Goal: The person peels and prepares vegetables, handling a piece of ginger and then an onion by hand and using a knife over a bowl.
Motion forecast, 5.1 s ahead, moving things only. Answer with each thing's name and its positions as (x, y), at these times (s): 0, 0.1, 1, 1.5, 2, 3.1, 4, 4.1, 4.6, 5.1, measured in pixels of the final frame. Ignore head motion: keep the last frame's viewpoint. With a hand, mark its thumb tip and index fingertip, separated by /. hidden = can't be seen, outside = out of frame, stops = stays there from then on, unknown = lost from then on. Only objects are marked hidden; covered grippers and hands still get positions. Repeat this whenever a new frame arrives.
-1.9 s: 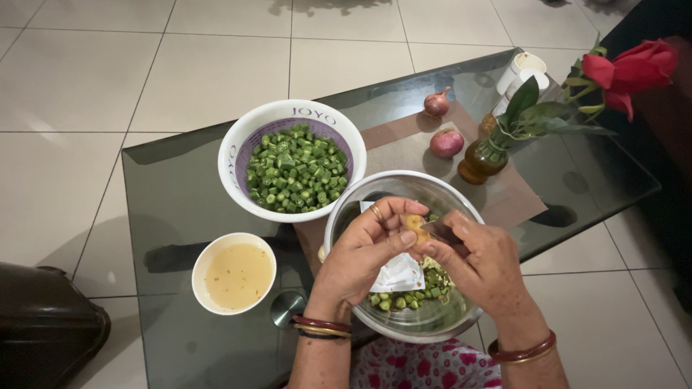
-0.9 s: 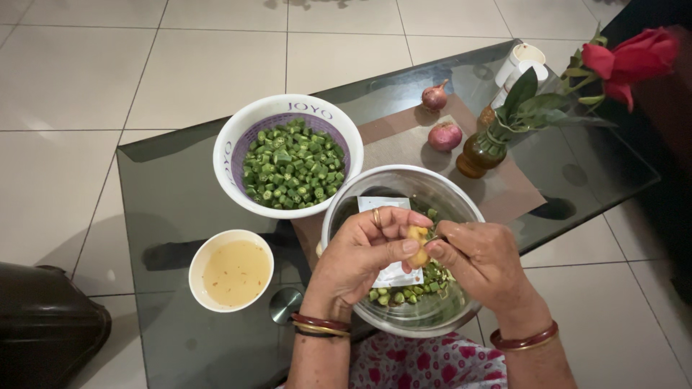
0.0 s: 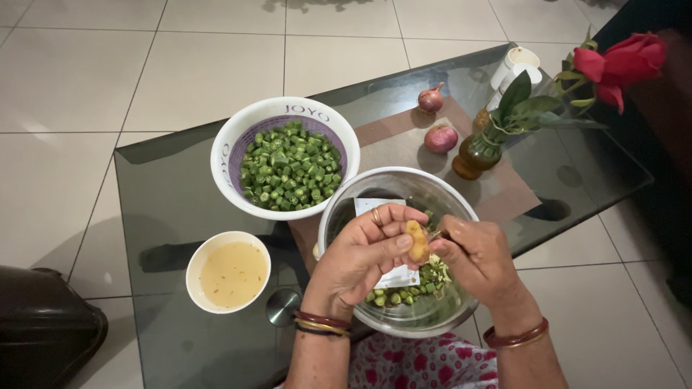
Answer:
small piece of ginger: (417, 241) (418, 241) (415, 246) (415, 245) (415, 236) (415, 248) (420, 228) (419, 229) (425, 243) (395, 211)
left hand: (407, 237)/(422, 218) (408, 238)/(423, 219) (407, 243)/(422, 228) (404, 238)/(415, 226) (406, 235)/(413, 217) (406, 237)/(418, 226) (407, 226)/(422, 206) (408, 225)/(425, 207) (413, 232)/(434, 223) (386, 204)/(392, 194)
right hand: (430, 242)/(449, 246) (430, 243)/(446, 249) (425, 252)/(446, 250) (427, 242)/(449, 245) (430, 239)/(443, 244) (428, 247)/(445, 259) (434, 232)/(452, 240) (431, 234)/(453, 240) (437, 239)/(459, 252) (436, 230)/(454, 237)

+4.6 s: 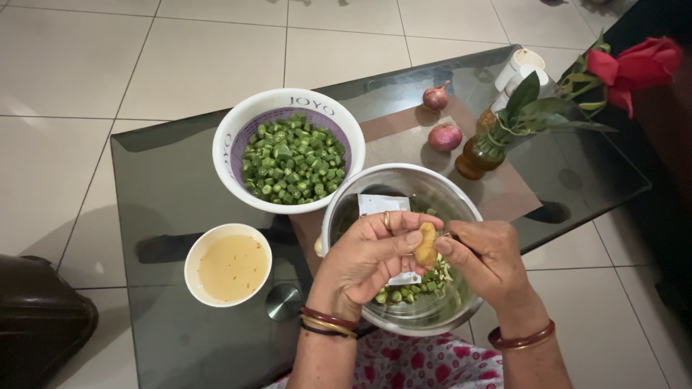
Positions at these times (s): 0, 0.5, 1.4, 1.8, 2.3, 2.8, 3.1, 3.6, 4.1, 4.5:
small piece of ginger: (427, 244) (396, 211) (387, 206) (383, 210) (417, 239) (425, 241) (423, 231) (430, 228) (423, 220) (425, 222)
red-handled knife: (448, 233) (444, 222) (470, 224) (451, 232) (469, 220) (465, 218) (474, 218) (477, 219) (457, 217) (453, 221)
left hand: (415, 233)/(436, 224) (388, 204)/(394, 194) (383, 202)/(382, 189) (383, 214)/(376, 199) (409, 225)/(424, 223) (420, 239)/(420, 224) (425, 247)/(417, 202) (429, 240)/(439, 217) (422, 232)/(427, 211) (423, 233)/(436, 211)
right hand: (439, 241)/(460, 254) (437, 231)/(455, 239) (424, 236)/(458, 226) (435, 249)/(447, 230) (439, 225)/(437, 215) (446, 232)/(442, 232) (448, 232)/(442, 216) (450, 236)/(450, 217) (449, 225)/(447, 232) (434, 226)/(448, 240)

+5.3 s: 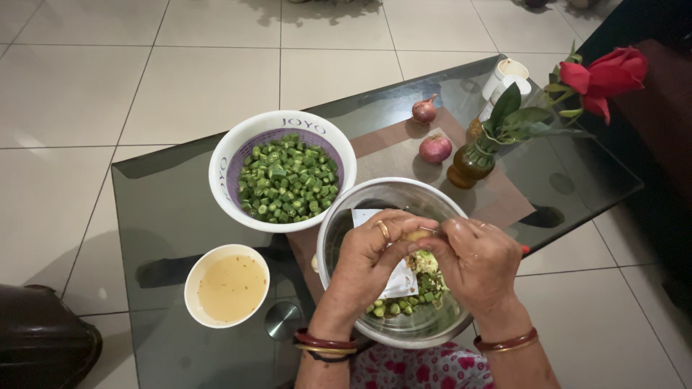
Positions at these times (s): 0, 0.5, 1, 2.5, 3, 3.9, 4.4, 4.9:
small piece of ginger: (418, 234) (420, 232) (422, 231) (402, 237) (368, 223) (341, 282) (346, 240) (359, 241)
red-handled knife: (440, 232) (445, 228) (442, 237) (451, 237) (467, 257) (385, 275) (374, 210) (387, 214)
left hand: (420, 245)/(433, 225) (420, 243)/(425, 222) (422, 244)/(427, 220) (409, 252)/(406, 226) (384, 224)/(387, 222) (367, 310)/(364, 305) (378, 242)/(370, 248) (388, 245)/(382, 246)
right hand: (416, 238)/(445, 241) (417, 238)/(452, 243) (421, 237)/(447, 250) (440, 242)/(458, 250) (466, 225)/(445, 214) (497, 205)/(504, 193) (436, 259)/(430, 226) (430, 254)/(429, 233)

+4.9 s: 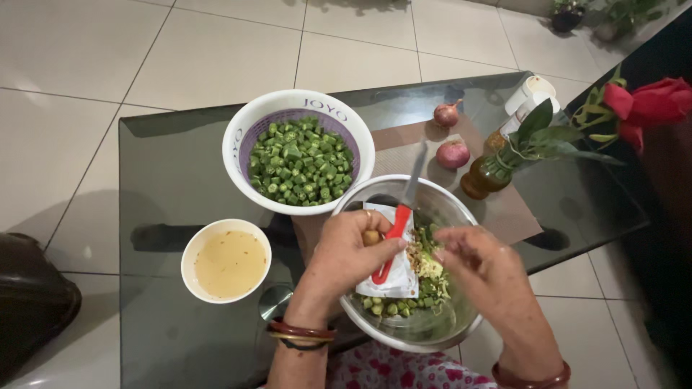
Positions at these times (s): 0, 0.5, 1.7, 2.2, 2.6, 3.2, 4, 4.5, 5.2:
small piece of ginger: (371, 237) (408, 238) (431, 239) (425, 232) (431, 238) (433, 242) (434, 243) (426, 238) (419, 235)
red-handled knife: (403, 213) (486, 234) (471, 238) (462, 225) (460, 243) (453, 258) (450, 250) (445, 252) (449, 244)
left hand: (400, 245)/(393, 245) (401, 238)/(422, 219) (430, 252)/(436, 228) (426, 245)/(435, 220) (429, 245)/(443, 230) (422, 236)/(440, 234) (426, 226)/(433, 242) (416, 223)/(426, 233) (407, 218)/(420, 229)
right hand: (438, 259)/(439, 238) (486, 219)/(478, 219) (477, 227)/(456, 222) (450, 243)/(455, 222) (435, 248)/(457, 240) (427, 256)/(459, 265) (426, 252)/(459, 258) (424, 250)/(455, 265) (432, 243)/(462, 260)

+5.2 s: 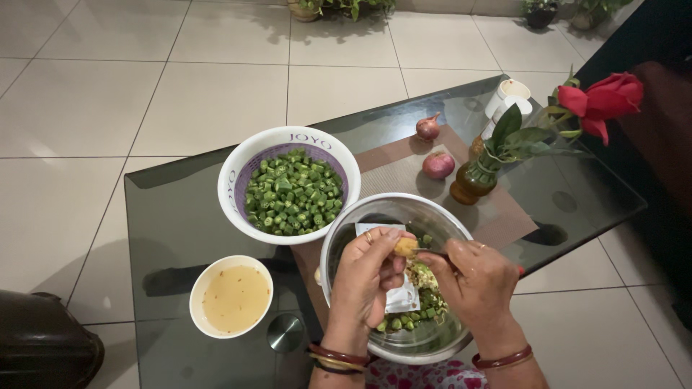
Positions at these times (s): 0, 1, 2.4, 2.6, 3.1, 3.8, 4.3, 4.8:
red-handled knife: (435, 253) (438, 250) (446, 242) (434, 246) (429, 268) (436, 251) (433, 254) (461, 243)
left hand: (392, 232)/(406, 241) (399, 226)/(410, 258) (382, 221)/(403, 253) (390, 225)/(407, 250) (395, 229)/(405, 253) (395, 228)/(411, 246) (395, 226)/(410, 247) (376, 220)/(409, 232)
right hand: (418, 253)/(450, 267) (412, 261)/(448, 263) (425, 252)/(453, 256) (412, 263)/(443, 262) (401, 271)/(444, 277) (409, 262)/(451, 271) (407, 262)/(444, 264) (442, 242)/(455, 249)

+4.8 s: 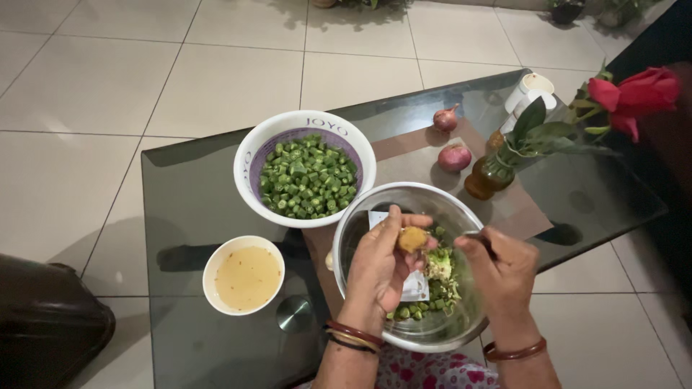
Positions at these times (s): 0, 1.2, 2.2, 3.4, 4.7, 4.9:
small piece of ginger: (412, 239) (428, 236) (406, 246) (403, 239) (408, 240) (407, 243)
red-handled knife: (477, 238) (466, 235) (485, 257) (481, 266) (495, 263) (489, 264)
left hand: (391, 210)/(423, 224) (407, 218)/(430, 237) (403, 219)/(413, 236) (391, 214)/(412, 229) (399, 217)/(417, 229) (400, 220)/(416, 233)
right hand: (458, 236)/(470, 243) (444, 244)/(442, 233) (433, 249)/(453, 258) (427, 250)/(451, 265) (443, 251)/(464, 263) (434, 255)/(457, 265)

